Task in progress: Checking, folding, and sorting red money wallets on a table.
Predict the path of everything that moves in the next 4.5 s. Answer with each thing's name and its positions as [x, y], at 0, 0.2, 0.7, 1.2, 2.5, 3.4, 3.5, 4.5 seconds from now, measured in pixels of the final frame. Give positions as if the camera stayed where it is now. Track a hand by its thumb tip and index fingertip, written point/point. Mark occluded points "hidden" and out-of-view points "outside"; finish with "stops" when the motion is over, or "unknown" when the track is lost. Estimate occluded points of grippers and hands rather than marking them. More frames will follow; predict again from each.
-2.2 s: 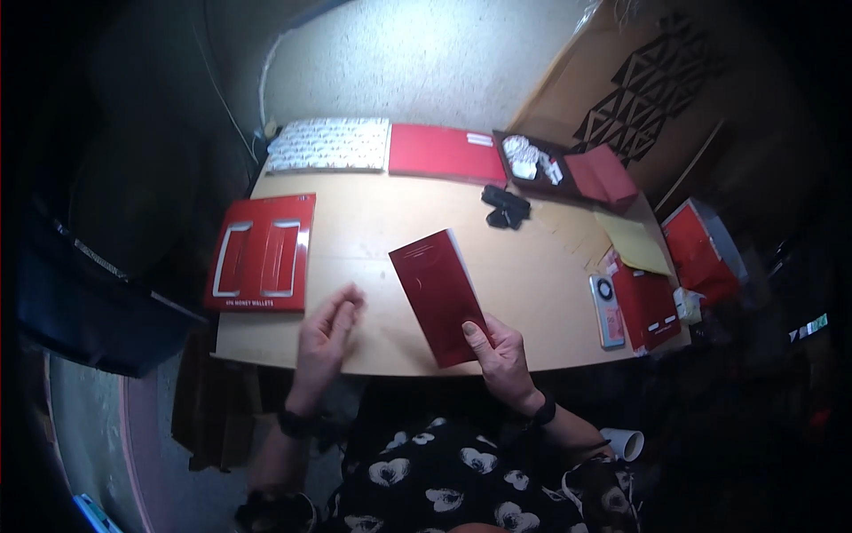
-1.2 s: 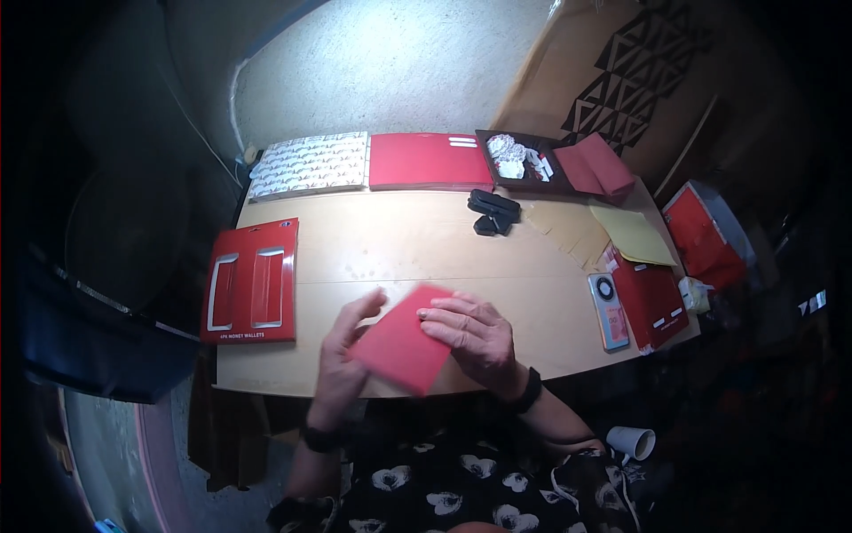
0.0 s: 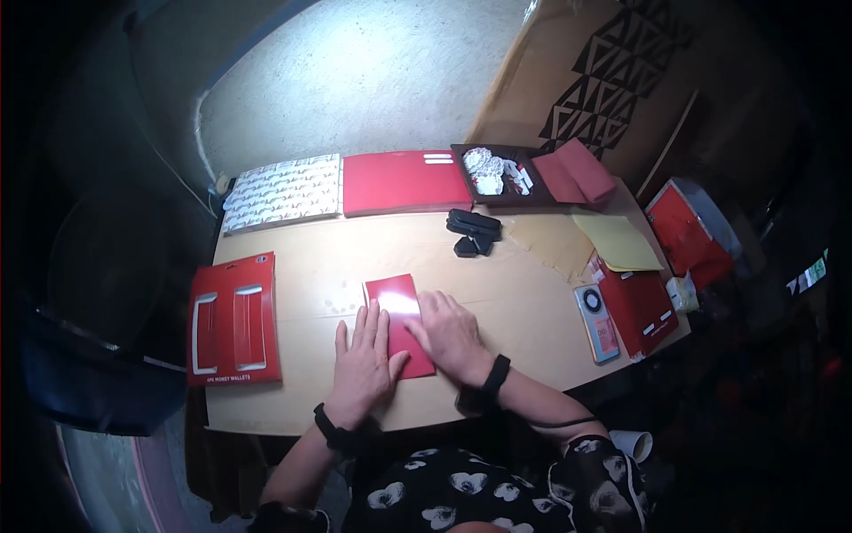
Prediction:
folded red money wallet: [399, 326] [398, 326] [394, 324] [387, 334] [356, 341] stops
red money wallet sheet with white inside: [405, 180] [405, 180] [405, 180] [405, 180] [405, 180] [405, 180] [399, 181] [390, 164]
left hand: [403, 354]/[381, 313] [403, 361]/[380, 318] [368, 316]/[363, 287] [337, 273]/[353, 254] [381, 331]/[372, 297] [369, 321]/[362, 291] [369, 321]/[364, 293] [368, 325]/[380, 308]
right hand: [406, 320]/[419, 305] [399, 350]/[392, 308] [399, 336]/[396, 292] [389, 342]/[394, 298] [399, 240]/[399, 205] [410, 207]/[414, 191] [410, 206]/[414, 191] [402, 178]/[397, 168]

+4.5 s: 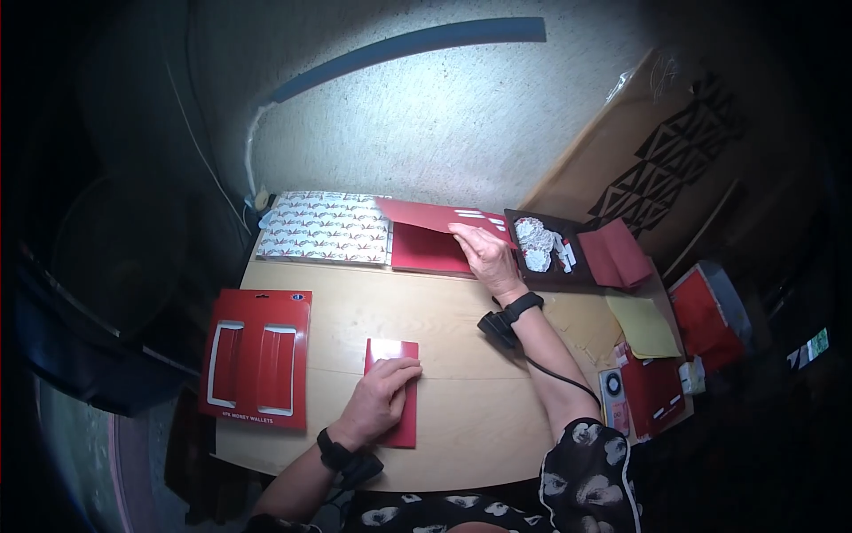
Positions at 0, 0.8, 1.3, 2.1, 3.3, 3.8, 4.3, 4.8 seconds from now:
red money wallet sheet with white inside: [445, 219] [445, 364] [445, 363] [461, 379] [460, 391] [463, 387] [463, 384] [465, 372]
left hand: [404, 383]/[418, 368] [359, 332]/[401, 360] [395, 378]/[409, 365] [376, 360]/[396, 349] [404, 434]/[431, 420] [406, 435]/[427, 421] [432, 415]/[419, 394] [435, 402]/[409, 391]
right hand: [458, 238]/[455, 228] [458, 445]/[458, 401] [448, 421]/[448, 388] [518, 376]/[508, 367] [510, 425]/[524, 384] [495, 450]/[495, 438] [491, 420]/[494, 410] [497, 407]/[501, 397]

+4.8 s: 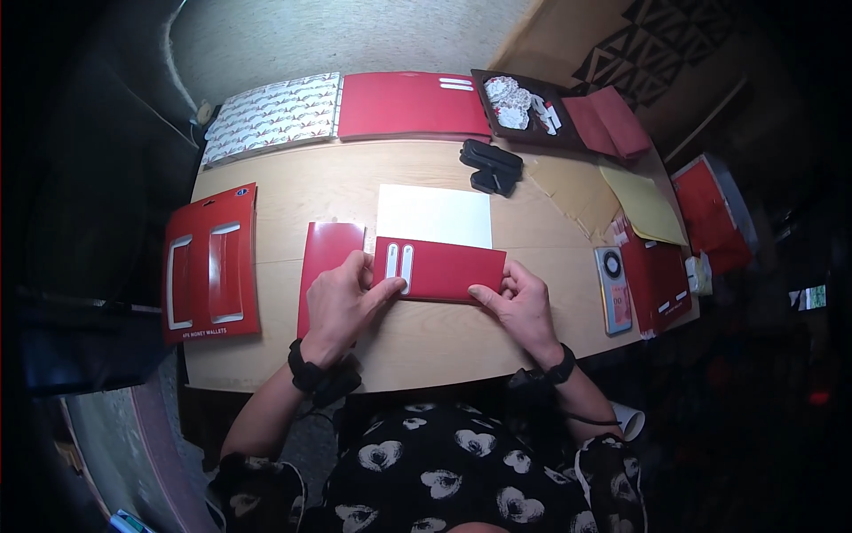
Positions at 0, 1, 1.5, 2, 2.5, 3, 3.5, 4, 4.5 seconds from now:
red money wallet sheet with white inside: [435, 248] [435, 240] [438, 242] [432, 240] [440, 270] [449, 277] [423, 306] [431, 302] [438, 308]
left hand: [401, 284]/[372, 275] [403, 277]/[367, 264] [404, 273]/[367, 260] [385, 278]/[365, 247] [384, 302]/[407, 276] [397, 310]/[407, 273] [397, 316]/[398, 275] [367, 296]/[377, 251] [413, 316]/[411, 270]
right hand: [475, 286]/[480, 275] [466, 274]/[491, 265] [406, 344]/[417, 278] [420, 332]/[445, 268] [442, 288]/[455, 249] [458, 245]/[475, 226] [466, 308]/[453, 287] [449, 340]/[448, 298] [427, 343]/[444, 286]

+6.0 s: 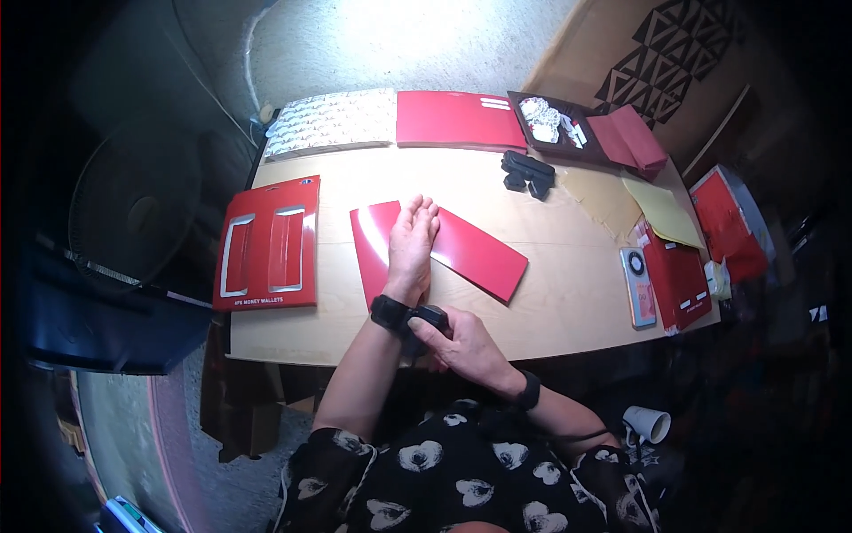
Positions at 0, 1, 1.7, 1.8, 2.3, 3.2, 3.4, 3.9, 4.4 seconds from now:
folded red money wallet: [377, 253] [377, 253] [377, 253] [377, 253] [377, 253] [377, 253] [377, 253] [388, 254] [407, 256]
left hand: [426, 208]/[420, 197] [419, 200]/[416, 192] [475, 238]/[470, 231] [500, 266]/[486, 246] [505, 264]/[496, 264] [409, 197]/[444, 197] [386, 193]/[407, 179] [392, 259]/[392, 234] [416, 264]/[406, 227]
right hand: [415, 320]/[421, 330] [419, 321]/[422, 343] [538, 175]/[524, 179] [538, 161]/[523, 165] [520, 163]/[511, 165] [477, 275]/[477, 245] [465, 296]/[468, 254] [470, 284]/[474, 252] [487, 263]/[507, 254]

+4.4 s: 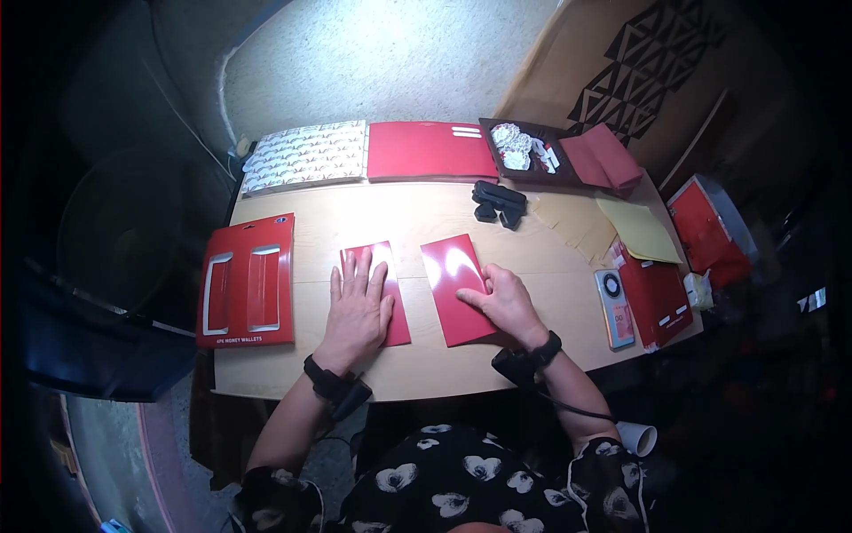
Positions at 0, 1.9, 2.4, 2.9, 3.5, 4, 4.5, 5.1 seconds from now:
folded red money wallet: [381, 292] [382, 290] [389, 293] [394, 294] [392, 289] [391, 295] [388, 297] [399, 296]
red money wallet sheet with white inside: [458, 289] [433, 289] [435, 279] [433, 279] [442, 293] stops
left hand: [391, 298]/[380, 262] [364, 238]/[377, 226] [377, 242]/[385, 228] [378, 249]/[382, 233] [374, 242]/[380, 233] [384, 256]/[387, 238] [372, 245]/[372, 235] [378, 244]/[376, 233]
right hand: [460, 295]/[481, 283] [444, 280]/[442, 245] [411, 313]/[397, 280] [408, 316]/[403, 284] [366, 357]/[375, 379] [359, 357]/[373, 383] [367, 371]/[368, 379] [360, 371]/[365, 372]

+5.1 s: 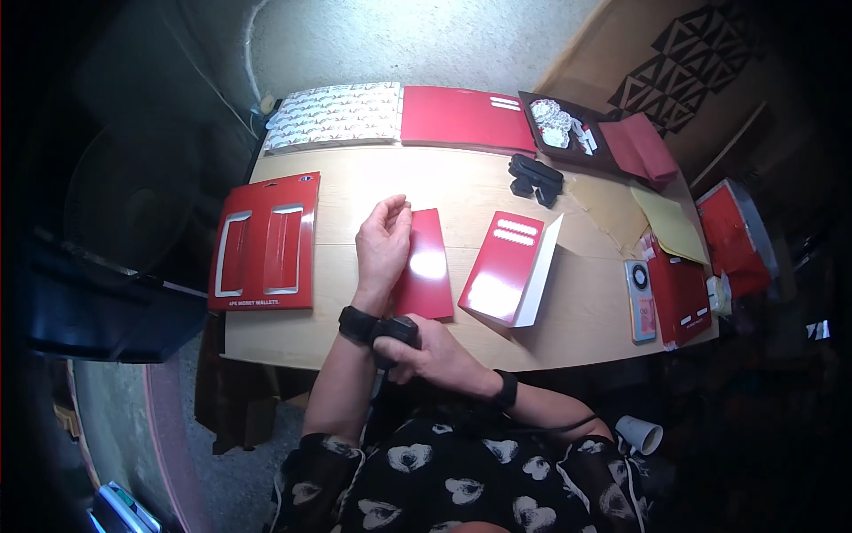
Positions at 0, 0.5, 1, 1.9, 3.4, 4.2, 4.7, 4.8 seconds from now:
folded red money wallet: [425, 265] [411, 276] [395, 248] [411, 266] [411, 266] [403, 245] [406, 261] [406, 261]
red money wallet sheet with white inside: [507, 269] [494, 266] [470, 263] [483, 246] [483, 250] [477, 251] stops
left hand: [406, 209]/[404, 198] [410, 239]/[413, 225] [451, 307]/[461, 276] [543, 329]/[516, 310] [452, 277]/[451, 261] [445, 294]/[449, 266] [548, 337]/[536, 325] [555, 331]/[548, 323]
right hand: [380, 342]/[384, 344] [525, 269]/[532, 236] [499, 257]/[494, 225] [503, 205]/[496, 191] [501, 229]/[493, 213] [491, 235]/[487, 214] [493, 220]/[489, 201] [493, 223]/[482, 212]

